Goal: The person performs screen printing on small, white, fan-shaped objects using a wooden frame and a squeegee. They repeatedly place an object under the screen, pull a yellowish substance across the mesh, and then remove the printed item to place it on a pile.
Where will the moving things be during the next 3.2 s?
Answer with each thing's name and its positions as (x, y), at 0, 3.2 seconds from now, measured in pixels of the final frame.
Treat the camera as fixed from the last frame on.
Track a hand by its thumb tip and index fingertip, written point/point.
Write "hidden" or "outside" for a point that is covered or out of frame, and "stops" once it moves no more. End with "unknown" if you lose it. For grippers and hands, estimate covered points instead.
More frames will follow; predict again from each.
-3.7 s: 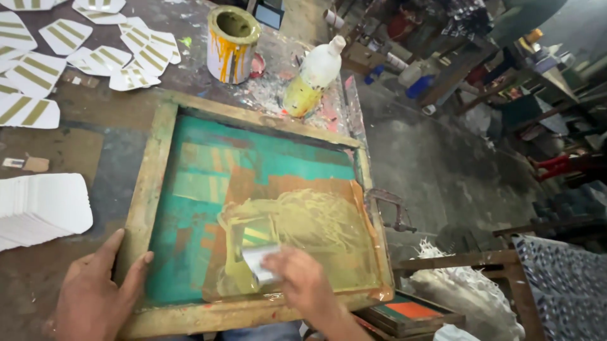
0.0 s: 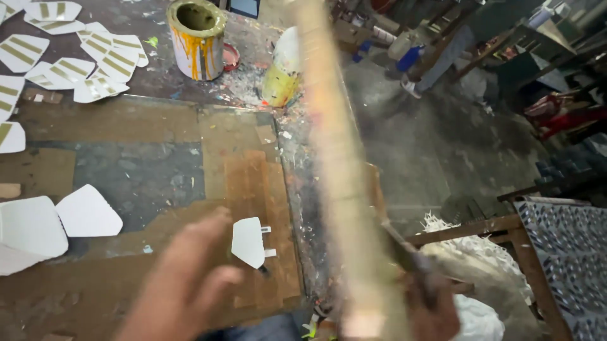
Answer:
left hand: (232, 277)/(219, 223) (171, 279)/(167, 222)

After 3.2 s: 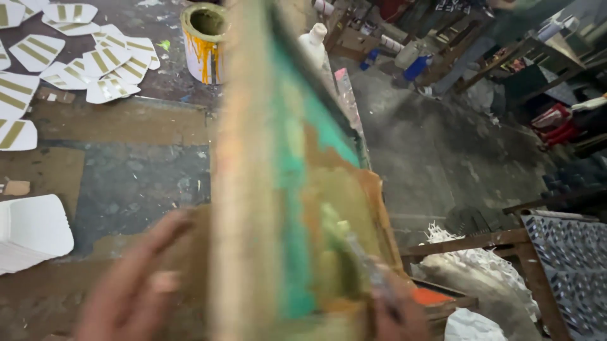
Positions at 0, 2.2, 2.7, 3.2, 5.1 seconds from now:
white fan-shaped piece: hidden (28, 226) (238, 227) (252, 239) (247, 230)
left hand: (186, 278)/(183, 221) (117, 266)/(68, 241) (271, 285)/(255, 235) (231, 291)/(217, 228) (221, 204)/(223, 196)

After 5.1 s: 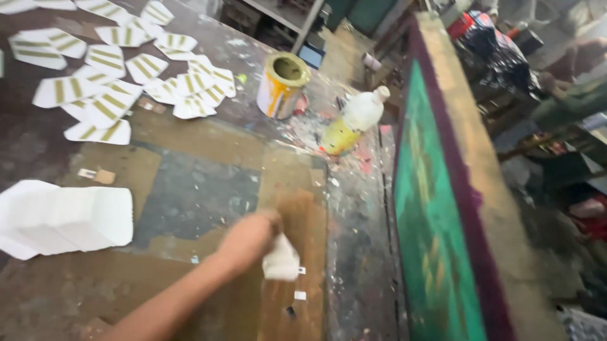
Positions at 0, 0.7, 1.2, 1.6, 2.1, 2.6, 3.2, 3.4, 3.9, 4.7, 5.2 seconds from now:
wooden printing screen with inked green mesh: hidden (276, 242) (275, 192) stops
stack of blank white pieces: (68, 218) (68, 218) (111, 206) (119, 202) (158, 237) (152, 250) (159, 243) (160, 246) (155, 249) (147, 253) (143, 253)
white piece with gold stripes: hidden hidden hidden outside outside (35, 216) (84, 207) (67, 214) stops
left hand: (263, 229)/(266, 221) (179, 279)/(148, 250) (69, 226)/outside (107, 236)/(33, 196) (141, 277)/(92, 228) (63, 231)/(25, 214) (74, 223)/(65, 216) (3, 207)/outside outside outside outside

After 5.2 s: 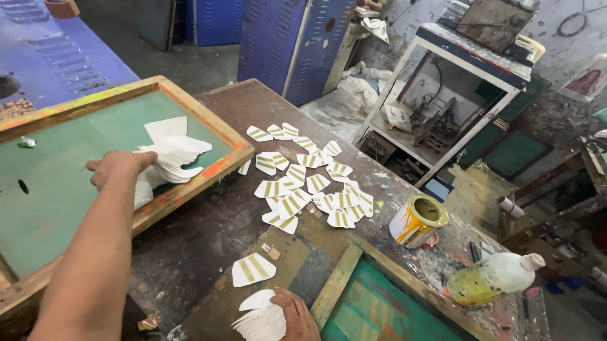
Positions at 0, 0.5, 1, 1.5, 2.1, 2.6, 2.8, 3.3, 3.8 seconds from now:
stack of blank white pieces: (261, 317) (260, 316) (263, 320) (263, 328) (272, 329) outside (268, 339) (284, 317) (292, 299)
bunch of blank white pieces: (142, 182) (129, 172) (215, 184) (263, 285) (257, 287) (254, 298) (256, 295) (230, 286) (234, 274)
left hand: (155, 158)/(116, 165) (141, 162)/(95, 155) (211, 188)/(203, 140) (258, 314)/(254, 238) (260, 323)/(239, 243) outside/(247, 252) (255, 338)/(245, 255) (291, 323)/(275, 274) (310, 311)/(294, 262)
right hand: (256, 326)/(275, 298) (261, 329)/(275, 298) (278, 322)/(278, 301) (283, 328)/(289, 281) (287, 329)/(282, 273) outside/(258, 292) (283, 335)/(281, 276) (299, 321)/(312, 272) outside

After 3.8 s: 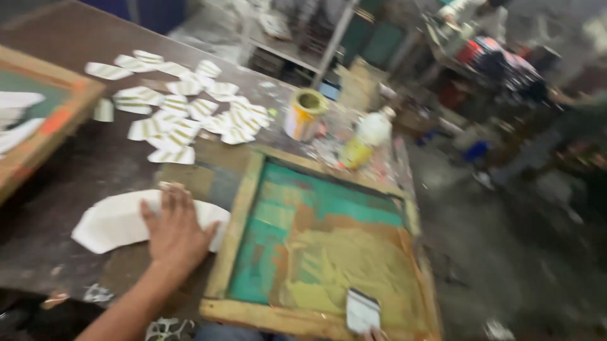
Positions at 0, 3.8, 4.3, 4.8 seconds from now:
wooden printing screen with inked green mesh: (322, 248) hidden hidden (340, 245)
small flat squeegee: (362, 312) hidden hidden (392, 315)
stack of blank white pieces: (199, 224) (183, 238) stops
bunch of blank white pieces: (116, 221) (110, 239) stops
left hand: (219, 226)/(187, 191) (314, 327)/(307, 278) (303, 324)/(311, 301) (247, 289)/(248, 251)

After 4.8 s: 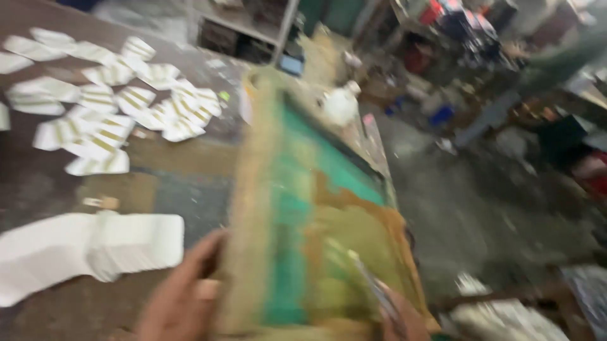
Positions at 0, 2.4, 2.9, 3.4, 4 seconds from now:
wooden printing screen with inked green mesh: (313, 223) hidden hidden (371, 215) (280, 244)
small flat squeegee: (372, 282) hidden hidden (424, 283) (278, 286)
white fan-shaped piece: hidden (148, 234) (262, 251) (108, 122) (108, 122)
left hand: (212, 286)/(211, 243) (203, 264)/(173, 233) (293, 306)/(281, 257) (285, 303)/(269, 249) (176, 298)/(150, 269)

